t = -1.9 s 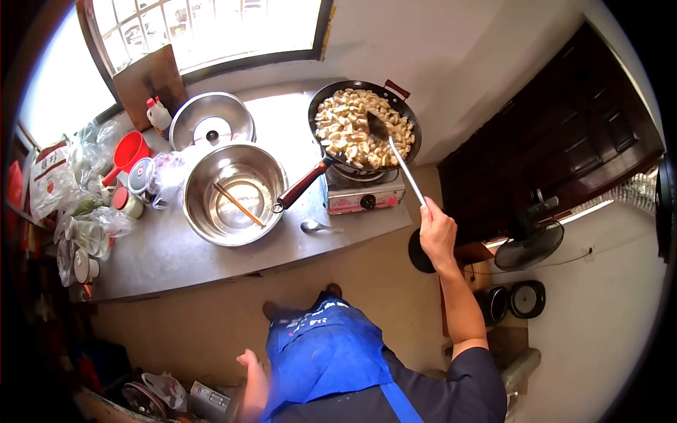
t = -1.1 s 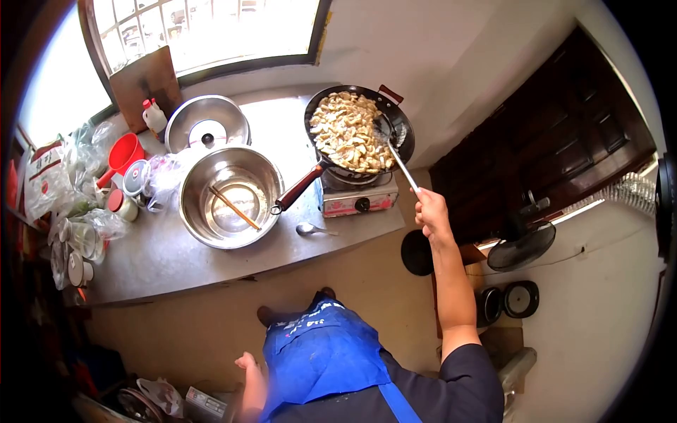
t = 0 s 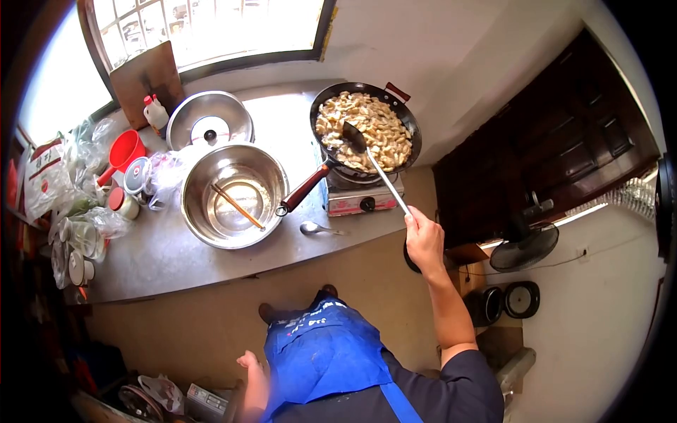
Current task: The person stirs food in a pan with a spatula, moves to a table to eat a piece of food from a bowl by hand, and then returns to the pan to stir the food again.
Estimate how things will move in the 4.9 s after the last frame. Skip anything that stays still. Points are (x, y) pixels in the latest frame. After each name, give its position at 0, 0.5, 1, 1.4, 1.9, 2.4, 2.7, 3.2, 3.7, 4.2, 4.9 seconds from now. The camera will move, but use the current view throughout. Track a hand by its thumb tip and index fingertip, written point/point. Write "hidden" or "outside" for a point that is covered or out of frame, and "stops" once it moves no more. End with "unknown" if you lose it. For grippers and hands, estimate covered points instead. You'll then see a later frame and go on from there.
long metal spatula: (381, 171) (436, 156) (411, 168) (389, 155) (366, 170) (397, 163) (407, 133) (405, 136) (448, 154) (425, 171) (404, 146)
right hand: (408, 215)/(410, 207) (447, 192)/(447, 186) (431, 191)/(423, 193) (414, 198)/(405, 192) (397, 211)/(395, 205) (419, 205)/(419, 198) (427, 172)/(429, 159) (442, 155)/(447, 154) (503, 175)/(493, 163) (468, 192)/(471, 190) (429, 186)/(430, 180)

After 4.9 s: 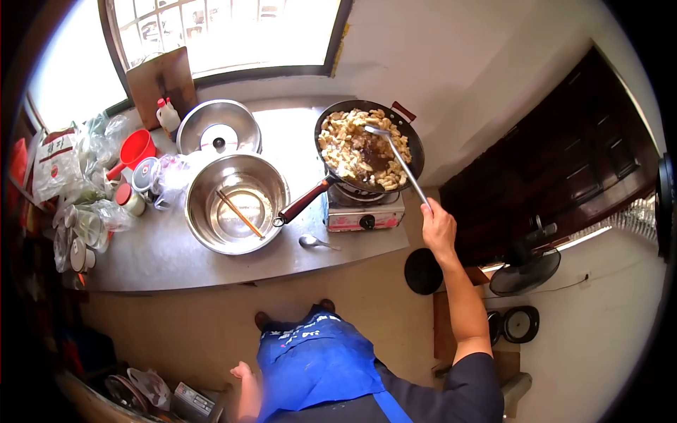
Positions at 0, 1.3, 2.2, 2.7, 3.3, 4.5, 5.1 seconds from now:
long metal spatula: (404, 165) (394, 177) (370, 173) (405, 173) (416, 160) (383, 182) (436, 169)
right hand: (426, 206)/(428, 200) (420, 200)/(411, 204) (405, 208)/(404, 202) (427, 210)/(430, 201) (433, 177)/(433, 178) (414, 218)/(414, 210) (455, 197)/(457, 197)

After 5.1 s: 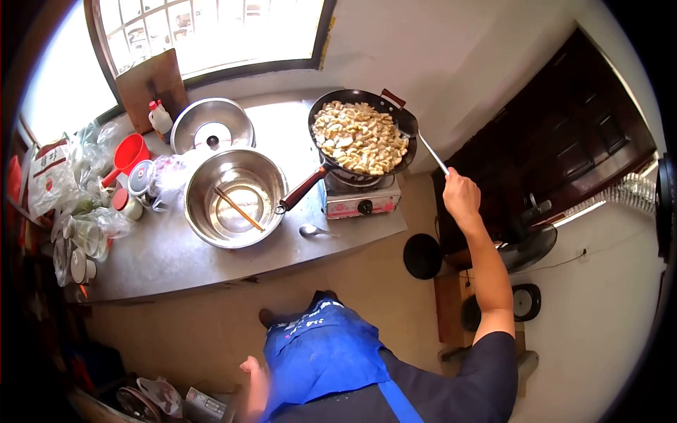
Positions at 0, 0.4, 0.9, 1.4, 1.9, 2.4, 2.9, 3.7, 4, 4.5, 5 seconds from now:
long metal spatula: (429, 149) (413, 167) (397, 159) (387, 176) (405, 154) (391, 128) (398, 170) (416, 166) (416, 164) (400, 171) (375, 181)
left hand: (248, 357)/(244, 359) (248, 357)/(242, 359) (247, 357)/(242, 360) (250, 356)/(243, 359) (248, 356)/(243, 360) (253, 360)/(248, 366) (241, 363)/(237, 367) (239, 373)/(247, 372) (270, 390)/(275, 390) (293, 407)/(298, 406) (283, 405)/(283, 411)
right hand: (450, 175)/(452, 175) (437, 186)/(435, 190) (430, 189)/(427, 186) (430, 206)/(426, 195) (432, 187)/(433, 175) (422, 152)/(417, 139) (431, 203)/(431, 192) (414, 206)/(402, 200) (418, 215)/(406, 208) (408, 216)/(397, 211) (402, 209)/(392, 216)

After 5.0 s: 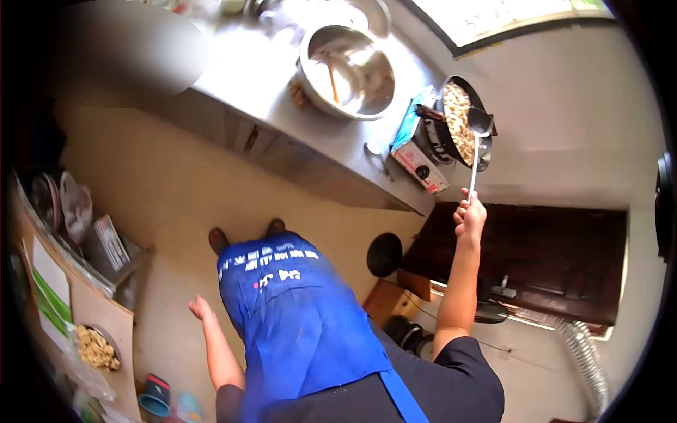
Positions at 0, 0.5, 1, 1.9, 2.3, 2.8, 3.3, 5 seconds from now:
left hand: (195, 293)/(188, 301) (196, 309)/(199, 317) (192, 299)/(195, 302) (109, 368)/(104, 375) (110, 369)/(108, 374) (108, 373)/(107, 378) (101, 363)/(95, 360) unknown
right hand: (475, 192)/(464, 191) (425, 165)/(418, 158) (382, 133)/(375, 127) (363, 117)/(356, 112) (362, 117)/(355, 112) (349, 116)/(343, 110) (294, 115)/(291, 109) unknown

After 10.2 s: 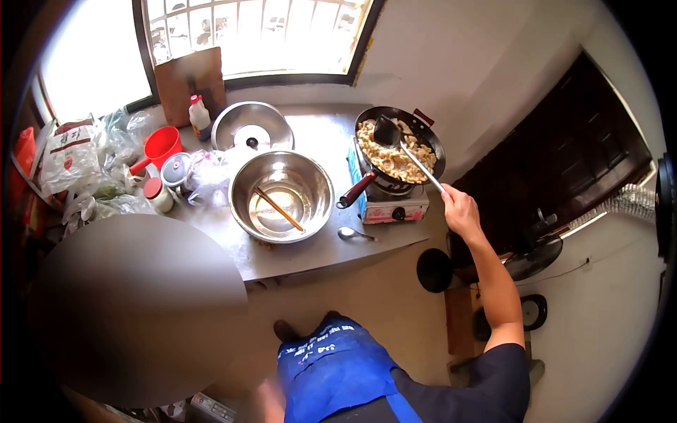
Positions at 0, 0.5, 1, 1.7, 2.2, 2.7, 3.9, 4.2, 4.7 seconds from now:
long metal spatula: (417, 162) (415, 176) (447, 160) (430, 176) (417, 157) (408, 175) (452, 171) (431, 178) (420, 164)
left hand: (263, 377)/(266, 378) (252, 359)/(255, 363) (265, 369)/(269, 374) (247, 370)/(250, 368) (250, 375)/(250, 372) (254, 370)/(255, 366) (256, 363)/(257, 360) (256, 367)/(254, 364) (252, 370)/(253, 367)
right hand: (446, 191)/(444, 186) (441, 207)/(441, 201) (465, 192)/(467, 185) (444, 190)/(443, 199) (437, 187)/(435, 184) (436, 205)/(435, 199) (465, 187)/(466, 190) (446, 195)/(444, 203) (439, 193)/(437, 194)

